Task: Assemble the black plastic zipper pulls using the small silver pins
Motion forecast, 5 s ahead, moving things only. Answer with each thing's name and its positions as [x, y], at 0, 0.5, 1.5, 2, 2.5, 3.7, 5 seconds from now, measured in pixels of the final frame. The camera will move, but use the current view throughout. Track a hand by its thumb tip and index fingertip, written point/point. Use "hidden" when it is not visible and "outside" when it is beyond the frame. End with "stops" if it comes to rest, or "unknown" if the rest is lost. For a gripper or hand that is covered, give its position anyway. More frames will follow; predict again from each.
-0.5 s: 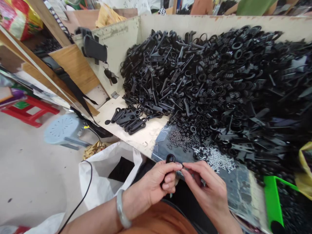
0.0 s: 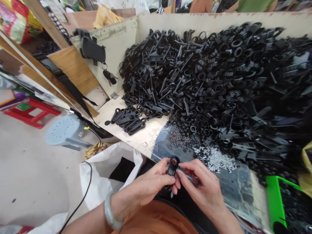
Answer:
black plastic zipper pull: [172, 169] [171, 169] [167, 165] [167, 164] [168, 163] [164, 162] [162, 150]
thin metal pick tool: [187, 174] [187, 175] [182, 170] [175, 168] [175, 170] [193, 165] hidden
left hand: [179, 183]/[178, 171] [174, 184]/[174, 174] [172, 166]/[173, 169] [173, 164]/[174, 166] [171, 163]/[174, 165] [171, 162]/[168, 161] [167, 146]/[166, 145]
right hand: [181, 170]/[179, 168] [178, 170]/[175, 170] [188, 174]/[180, 158] [185, 175]/[172, 167] [184, 175]/[172, 165] [190, 171]/[185, 157] [205, 152]/[204, 153]

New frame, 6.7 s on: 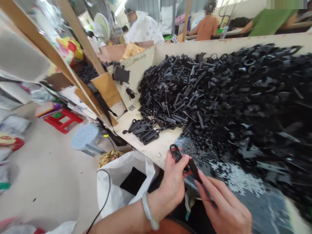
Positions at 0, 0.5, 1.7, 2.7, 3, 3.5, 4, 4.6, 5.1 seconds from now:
black plastic zipper pull: [178, 157] [193, 174] [192, 190] [191, 183] [160, 145] [162, 158] [162, 153] [157, 140] [156, 141]
black plastic zipper pull: hidden hidden hidden hidden hidden [169, 128] [229, 186] [212, 173] [176, 167]
thin metal pick tool: hidden hidden [215, 187] [215, 183] [178, 137] [175, 128] [282, 207] [257, 205] [214, 153]
black plastic cover piece: [194, 170] [197, 177] hidden hidden hidden hidden hidden hidden hidden
left hand: [190, 155]/[180, 150] [199, 167]/[200, 163] [207, 196]/[210, 189] [191, 189]/[198, 190] [157, 149]/[161, 147] [161, 140]/[160, 145] [161, 148]/[167, 146] [163, 144]/[160, 133] [181, 148]/[177, 143]
right hand: [198, 183]/[196, 169] [203, 190]/[198, 178] [195, 184]/[190, 184] [189, 178]/[185, 180] [171, 136]/[168, 131] [170, 127]/[168, 125] [243, 186]/[247, 177] [223, 179]/[227, 182] [210, 152]/[205, 148]

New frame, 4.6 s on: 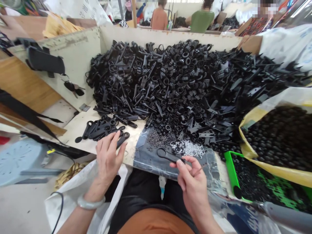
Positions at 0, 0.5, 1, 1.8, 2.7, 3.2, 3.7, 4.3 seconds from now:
black plastic zipper pull: [171, 157] [141, 163] [146, 201] [157, 179] [158, 184] [159, 187] [151, 167] [144, 181]
thin metal pick tool: [199, 170] [171, 139] [179, 132] [174, 179] [174, 204] [182, 183] [170, 160] [162, 166]
left hand: [126, 143]/[122, 132] [142, 143]/[140, 138] [157, 195]/[157, 196] [163, 183]/[166, 176] [163, 190]/[165, 185] [162, 191]/[168, 186] [151, 173]/[152, 156] [153, 175]/[155, 172]
right hand: [177, 159]/[182, 159] [167, 139]/[164, 136] [175, 132]/[173, 131] [167, 175]/[163, 174] [169, 185]/[157, 184] [166, 183]/[161, 167] [154, 163]/[153, 154] [150, 168]/[146, 161]

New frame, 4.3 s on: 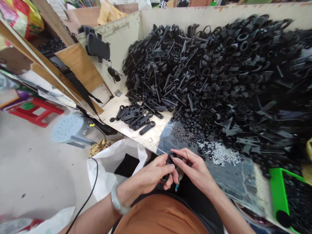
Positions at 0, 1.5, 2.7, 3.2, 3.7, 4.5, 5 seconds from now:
black plastic zipper pull: [168, 168] [175, 143] [175, 151] [176, 152] [178, 161] stops
thin metal pick tool: [187, 160] [194, 147] [209, 160] [210, 167] [211, 169] [204, 171] [199, 172]
left hand: [180, 166]/[179, 163] [175, 144]/[175, 146] [190, 150]/[185, 154] [192, 154]/[186, 158] [194, 156]/[184, 163] [185, 176]/[184, 169] [183, 170]/[183, 169]
right hand: [175, 158]/[170, 151] [192, 144]/[190, 147] [191, 154]/[189, 153] [191, 161]/[188, 158] [192, 163]/[191, 158] [187, 163]/[184, 164] [186, 166]/[181, 165]

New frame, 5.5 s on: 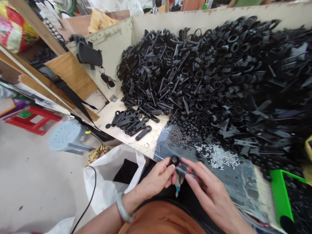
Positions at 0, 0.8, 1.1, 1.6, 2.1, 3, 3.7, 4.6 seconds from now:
black plastic zipper pull: [173, 164] [173, 162] [173, 161] [158, 146] [174, 154] [174, 155] [171, 156] [141, 129]
thin metal pick tool: [185, 171] [181, 169] [194, 161] [217, 147] [239, 134] hidden [207, 167] [185, 152]
black plastic cover piece: hidden hidden hidden hidden [228, 128] [177, 159] hidden hidden
left hand: [178, 164]/[178, 170] [179, 162]/[177, 169] [179, 161]/[176, 167] [167, 151]/[164, 147] [175, 144]/[181, 146] [176, 153]/[181, 152] [177, 152]/[178, 151] [142, 133]/[145, 123]
right hand: [189, 175]/[179, 160] [192, 174]/[178, 165] [193, 180]/[178, 163] [236, 152]/[222, 144] [232, 130]/[230, 126] [179, 163]/[176, 159] [188, 160]/[185, 151] [176, 149]/[172, 146]

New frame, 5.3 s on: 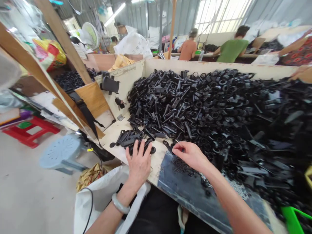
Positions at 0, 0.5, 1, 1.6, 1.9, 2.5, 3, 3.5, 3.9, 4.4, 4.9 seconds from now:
black plastic zipper pull: [169, 147] [179, 181] [181, 190] [187, 193] [189, 201] [192, 203] [192, 201] [199, 210] [186, 200] [174, 207] [172, 214]
thin metal pick tool: [180, 146] [196, 150] [213, 155] [213, 206] [220, 219] [221, 216] [216, 219] [207, 210] [201, 204] [194, 197] [194, 202]
left hand: [148, 155]/[152, 144] [189, 174]/[184, 171] [189, 177]/[189, 179] [197, 185]/[194, 181] [199, 196]/[196, 192] [199, 213]/[204, 208] [200, 207]/[202, 202] [201, 216]/[206, 203] [185, 207]/[188, 186] [186, 213]/[185, 202] [187, 216]/[185, 209]
right hand: [174, 149]/[172, 152] [202, 188]/[195, 186] [210, 156]/[210, 158] [201, 196]/[194, 187] [204, 203]/[196, 197] [204, 202]/[197, 197] [203, 204]/[197, 197] [206, 215]/[204, 203] [193, 200]/[186, 188] [182, 193]/[172, 187] [181, 201]/[170, 190]

